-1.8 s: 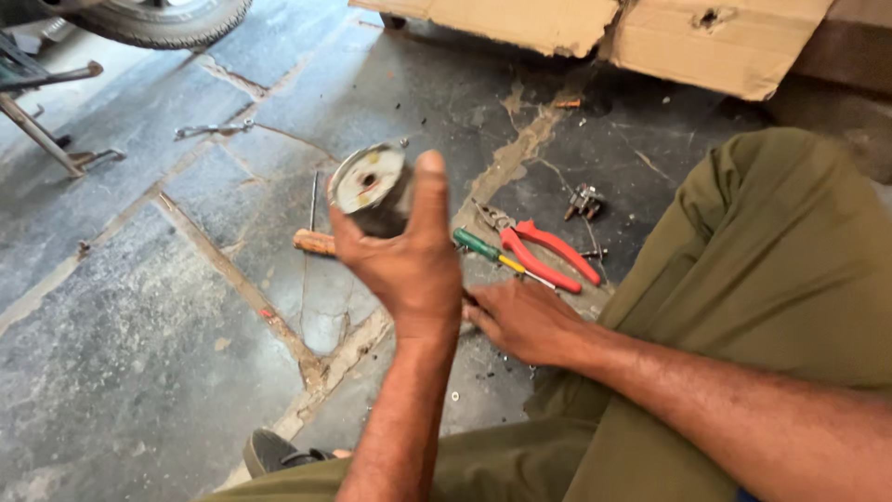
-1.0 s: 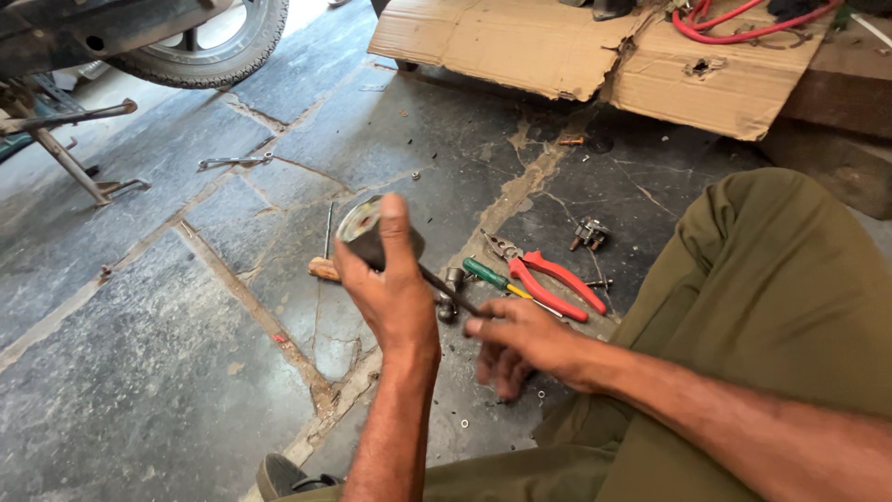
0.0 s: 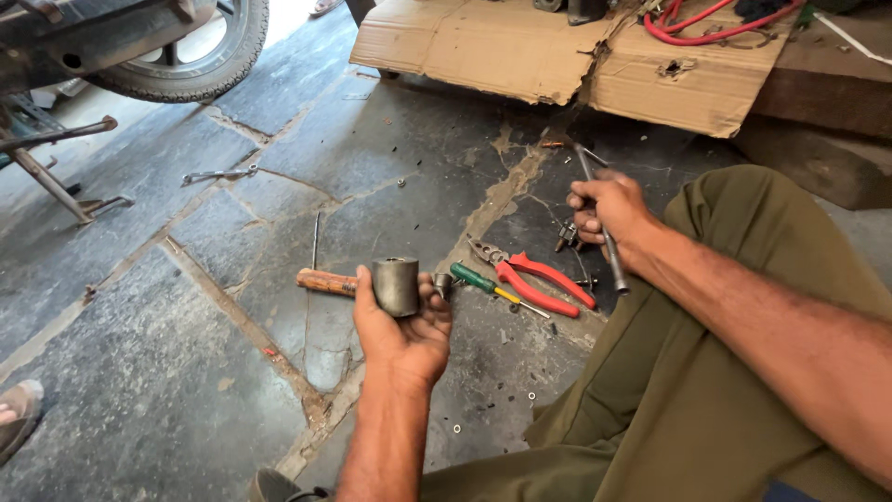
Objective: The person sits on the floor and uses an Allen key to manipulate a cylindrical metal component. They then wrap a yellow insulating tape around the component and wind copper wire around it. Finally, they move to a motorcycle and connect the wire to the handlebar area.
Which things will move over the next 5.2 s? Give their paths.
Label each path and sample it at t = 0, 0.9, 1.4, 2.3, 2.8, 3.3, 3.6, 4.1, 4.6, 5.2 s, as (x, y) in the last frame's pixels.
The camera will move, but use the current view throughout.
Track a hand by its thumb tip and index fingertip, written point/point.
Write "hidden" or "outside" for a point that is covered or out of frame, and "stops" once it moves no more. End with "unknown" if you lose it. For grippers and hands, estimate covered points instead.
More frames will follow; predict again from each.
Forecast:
cylindrical metal housing: (396, 286) (417, 286) (366, 287) (333, 280) (297, 274) (306, 278) (320, 274) (309, 267) (312, 270) (341, 273)
metal T-handle wrench: (598, 209) (602, 198) (571, 179) (536, 162) (395, 239) (362, 250) (411, 337) (390, 283) (408, 308) (433, 319)
left hand: (355, 271)/(413, 276) (420, 258)/(416, 255) (405, 261)/(376, 268) (376, 249)/(340, 268) (348, 245)/(290, 260) (352, 251)/(295, 264) (369, 254)/(312, 262) (352, 241)/(296, 251) (360, 239)/(303, 252) (387, 251)/(336, 261)
right hand: (578, 186)/(582, 182) (589, 197)/(578, 199) (572, 203)/(567, 202) (553, 200)/(540, 202) (507, 344)/(473, 293) (507, 373)/(469, 322) (461, 386)/(438, 330) (513, 371)/(479, 315) (502, 377)/(476, 338) (499, 391)/(506, 378)

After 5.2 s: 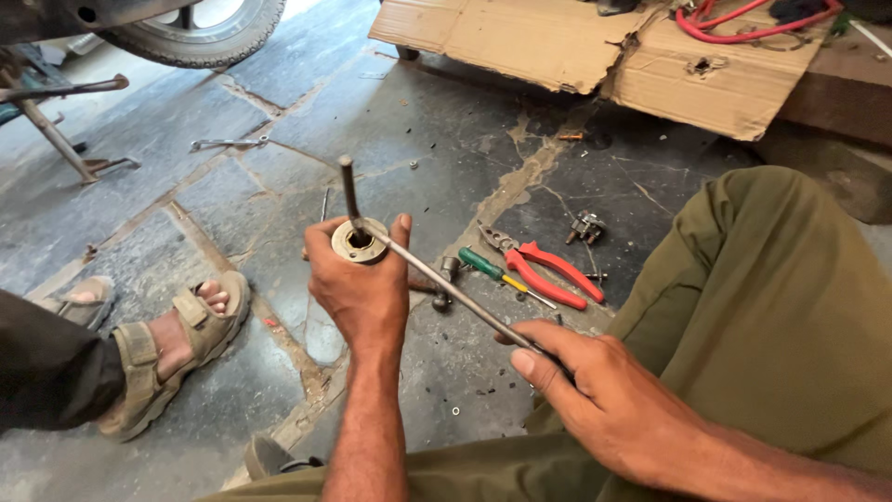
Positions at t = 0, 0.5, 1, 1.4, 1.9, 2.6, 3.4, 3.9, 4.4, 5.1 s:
cylindrical metal housing: (360, 241) (357, 243) (344, 243) (346, 250) (345, 250) (358, 242) (339, 243) (336, 243) (347, 245) (347, 250)
metal T-handle wrench: (450, 289) (440, 243) (425, 259) (437, 255) (425, 218) (447, 284) (432, 282) (428, 263) (422, 240) hidden
left hand: (406, 222)/(355, 229) (402, 218)/(352, 231) (387, 215)/(344, 232) (387, 215)/(341, 232) (388, 222)/(338, 237) (402, 218)/(349, 226) (385, 210)/(334, 229) (381, 211)/(330, 228) (395, 216)/(337, 230) (390, 214)/(341, 232)
right hand: (513, 360)/(518, 352) (538, 343)/(518, 312) (536, 346)/(510, 288) (544, 351)/(520, 290) (552, 353)/(529, 292) (544, 363)/(515, 312) (528, 353)/(499, 302) (580, 309)/(547, 256) (545, 344)/(515, 292) (601, 310)/(581, 268)

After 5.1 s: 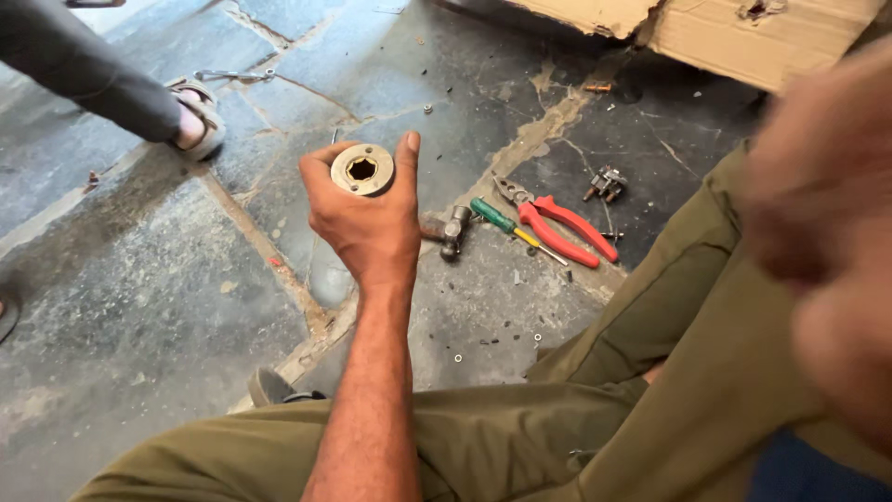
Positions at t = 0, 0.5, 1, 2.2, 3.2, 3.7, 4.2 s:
cylindrical metal housing: (362, 170) (365, 171) (345, 173) (314, 193) (485, 213) (430, 221) (488, 231)
metal T-handle wrench: hidden hidden (564, 77) (576, 160) (546, 155) (519, 215) (526, 226)
round metal end disc: hidden hidden hidden (322, 197) (516, 222) (465, 227) (531, 230)
left hand: (411, 133)/(357, 150) (411, 140)/(357, 156) (392, 135)/(342, 155) (258, 195)/(316, 148) (469, 161)/(477, 181) (398, 176)/(421, 195) (475, 187)/(484, 205)
right hand: (644, 239)/(624, 195) (605, 219)/(587, 162) (620, 197)/(602, 152) (591, 185)/(570, 199) (500, 227)/(521, 200) (514, 244)/(532, 240) (519, 229)/(516, 225)

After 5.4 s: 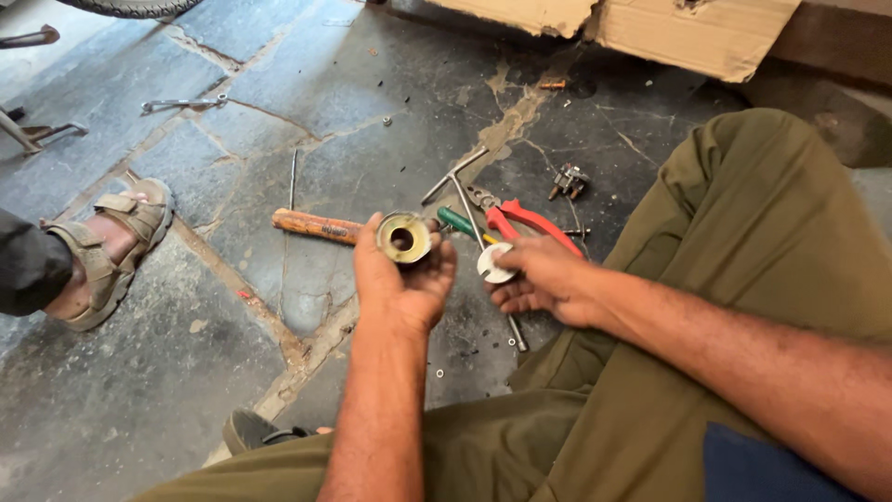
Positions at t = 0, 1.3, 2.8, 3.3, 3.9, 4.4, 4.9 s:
cylindrical metal housing: (403, 240) (343, 222) (366, 233) (390, 255) (397, 256) stops
metal T-handle wrench: (482, 247) (482, 247) (473, 180) (502, 164) (513, 147) (550, 136) (498, 213)
left hand: (375, 213)/(414, 217) (300, 204)/(350, 200) (324, 225)/(378, 222) (361, 226)/(390, 242) (371, 232)/(396, 250) (371, 230)/(391, 257) (377, 234)/(395, 263)
right hand: (500, 256)/(491, 262) (480, 302)/(504, 274) (472, 206)/(491, 233) (500, 191)/(497, 220) (512, 175)/(507, 204) (563, 181)/(544, 194) (535, 254)/(506, 212)

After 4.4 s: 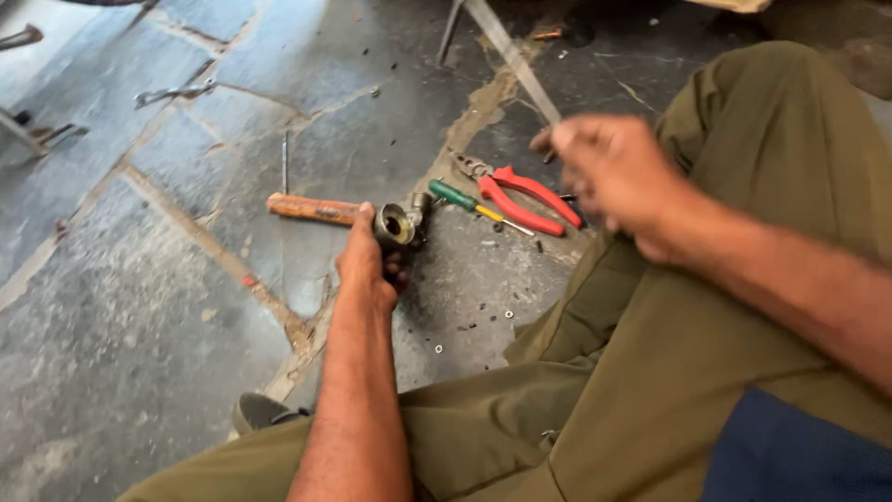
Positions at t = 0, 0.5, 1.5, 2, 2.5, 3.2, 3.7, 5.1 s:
cylindrical metal housing: (393, 227) (397, 225) (394, 214) (398, 221) (352, 210) (334, 160) (397, 212) (390, 216)
metal T-handle wrench: (527, 81) (452, 169) (440, 130) (432, 139) (477, 159) (484, 149) (468, 179) (447, 138)
left hand: (362, 198)/(385, 225) (370, 201)/(392, 231) (364, 192)/(360, 232) (365, 197)/(391, 239) (314, 199)/(361, 204) (343, 190)/(317, 146) (408, 226)/(390, 188) (399, 229)/(381, 195)
right hand: (556, 133)/(537, 149) (524, 216)/(492, 172) (518, 198)/(491, 148) (517, 221)/(491, 181) (524, 201)/(512, 171) (529, 193)/(522, 171) (519, 213)/(501, 192) (504, 198)/(484, 157)

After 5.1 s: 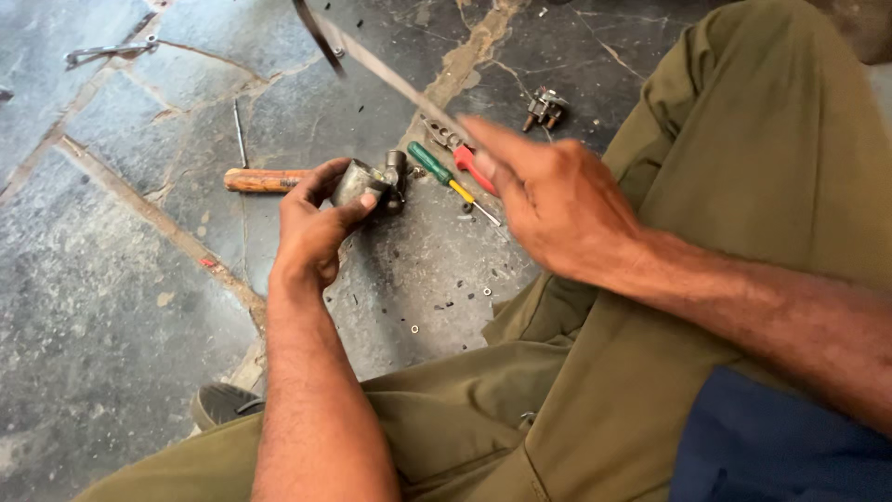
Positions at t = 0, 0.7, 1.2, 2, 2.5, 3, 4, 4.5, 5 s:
cylindrical metal housing: (360, 188) (358, 185) (366, 182) (87, 99) (157, 190) (168, 210) (194, 207) (183, 205) (284, 201)
metal T-handle wrench: (418, 100) (436, 155) (421, 125) (464, 120) (454, 137) (318, 131) (296, 225) (270, 207) (356, 131)
left hand: (369, 203)/(349, 165) (369, 198)/(350, 161) (373, 194)/(355, 157) (190, 159)/(23, 32) (73, 196)/(133, 152) (135, 212)/(162, 172) (172, 192)/(193, 158) (171, 189)/(184, 177) (248, 168)/(291, 186)
right hand: (483, 169)/(460, 123) (484, 195)/(464, 169) (492, 187)/(472, 169) (492, 158)/(482, 157) (487, 174)/(484, 174) (379, 251)/(345, 182) (394, 271)/(354, 223) (401, 268)/(361, 216) (441, 214)/(420, 193)

